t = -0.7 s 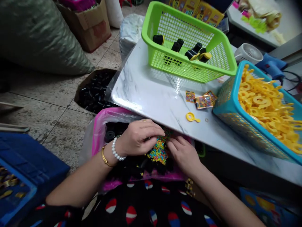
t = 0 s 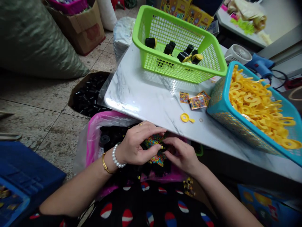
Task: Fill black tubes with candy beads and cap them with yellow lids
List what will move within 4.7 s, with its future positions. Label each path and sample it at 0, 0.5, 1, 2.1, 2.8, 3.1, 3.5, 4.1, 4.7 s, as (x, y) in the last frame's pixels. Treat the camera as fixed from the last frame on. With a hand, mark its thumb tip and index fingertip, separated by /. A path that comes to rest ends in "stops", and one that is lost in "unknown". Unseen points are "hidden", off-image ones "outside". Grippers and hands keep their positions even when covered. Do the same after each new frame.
yellow ring lid with tab: (186, 118) (186, 118) (186, 118) (166, 115) (162, 118) stops
black tube: (163, 146) (165, 144) (167, 142) (156, 120) (154, 120) (154, 119) stops
left hand: (161, 147)/(170, 133) (157, 144)/(167, 133) (167, 149)/(174, 134) (161, 125)/(161, 114) (158, 124)/(163, 113) (158, 125)/(163, 114) (164, 111)/(162, 115) (165, 120)/(161, 114) (164, 125)/(162, 114)
right hand: (167, 153)/(165, 146) (158, 150)/(155, 148) (175, 148)/(175, 137) (170, 113)/(169, 109) (163, 123)/(160, 113) (163, 123)/(159, 114) (164, 122)/(160, 115) (166, 112)/(164, 117) (172, 124)/(164, 114)

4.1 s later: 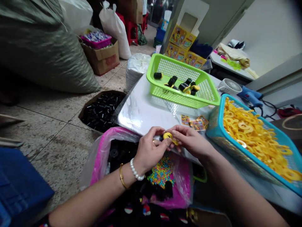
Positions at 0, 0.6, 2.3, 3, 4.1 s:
yellow ring lid with tab: (168, 137) (169, 136) (193, 85) hidden hidden
left hand: (171, 140)/(167, 134) (170, 144)/(168, 134) (169, 149)/(167, 152) (163, 150)/(164, 151) (178, 177)/(182, 153)
right hand: (172, 132)/(170, 136) (177, 144)/(170, 134) (230, 97)/(228, 86) (241, 140)/(239, 132) (172, 170)/(173, 161)

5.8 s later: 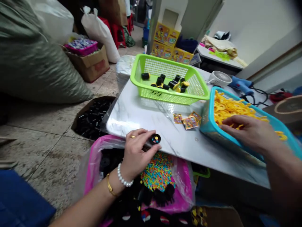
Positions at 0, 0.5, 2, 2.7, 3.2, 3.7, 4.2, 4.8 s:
yellow ring lid with tab: hidden (197, 132) (157, 140) (156, 143) hidden hidden hidden hidden
left hand: (158, 144)/(156, 133) (160, 144)/(155, 133) (158, 148)/(158, 137) (158, 149)/(160, 142) (157, 154)/(160, 151) (161, 156)/(157, 167) (161, 158)/(158, 165) (160, 159)/(157, 165)
right hand: (216, 126)/(222, 125) (198, 129)/(190, 125) (163, 140)/(160, 136) (154, 144)/(154, 136) (212, 82)/(212, 70) (170, 193)/(166, 191) (167, 182)/(159, 173) (166, 173)/(156, 167)

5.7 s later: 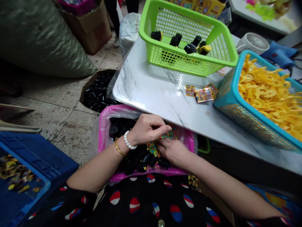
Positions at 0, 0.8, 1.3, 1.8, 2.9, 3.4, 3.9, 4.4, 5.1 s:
black tube: hidden (174, 126) (168, 115) (163, 105) (162, 109) (162, 110) (165, 109) (164, 110) (163, 110)
left hand: (171, 128)/(166, 134) (167, 128)/(180, 113) unknown
right hand: (163, 147)/(160, 147) (183, 136)/(186, 118) unknown

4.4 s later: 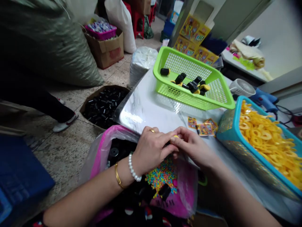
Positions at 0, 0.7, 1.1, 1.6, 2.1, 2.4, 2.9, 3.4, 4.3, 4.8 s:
black tube: hidden hidden hidden hidden hidden hidden hidden (173, 177) (170, 138) (169, 139)
left hand: (176, 145)/(179, 131) (177, 146)/(175, 141) (174, 144)/(172, 139) (165, 138)/(167, 138) (173, 145)/(175, 132) (172, 155)/(174, 152) (175, 157)/(175, 154) (185, 199)/(192, 172) (173, 143)/(175, 133) (176, 146)/(173, 135)
right hand: (170, 136)/(172, 138) (190, 141)/(183, 139) (170, 135)/(169, 131) (167, 138)/(168, 135) (268, 79)/(257, 76) (245, 166)/(237, 167) (171, 175)/(169, 175) (174, 186)/(169, 169) (256, 132)/(264, 135) (218, 148)/(209, 141)

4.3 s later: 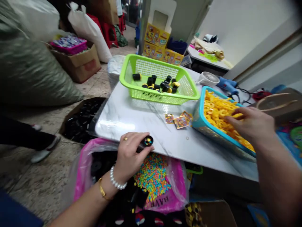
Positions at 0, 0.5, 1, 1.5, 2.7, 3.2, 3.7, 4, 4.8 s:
black tube: (146, 142) (146, 143) (146, 144) (144, 145) (144, 145) (143, 146) stops
yellow ring lid with tab: hidden (180, 142) (152, 140) (150, 142) (150, 143) (149, 141) (148, 142) (150, 139) (146, 141)
right hand: (219, 117)/(225, 118) (182, 141)/(177, 136) (153, 139)/(150, 134) (150, 140)/(148, 136) (149, 141)/(149, 136) (145, 140)/(148, 137) (147, 140)/(147, 138) (145, 139)/(149, 137) (143, 143)/(147, 139)

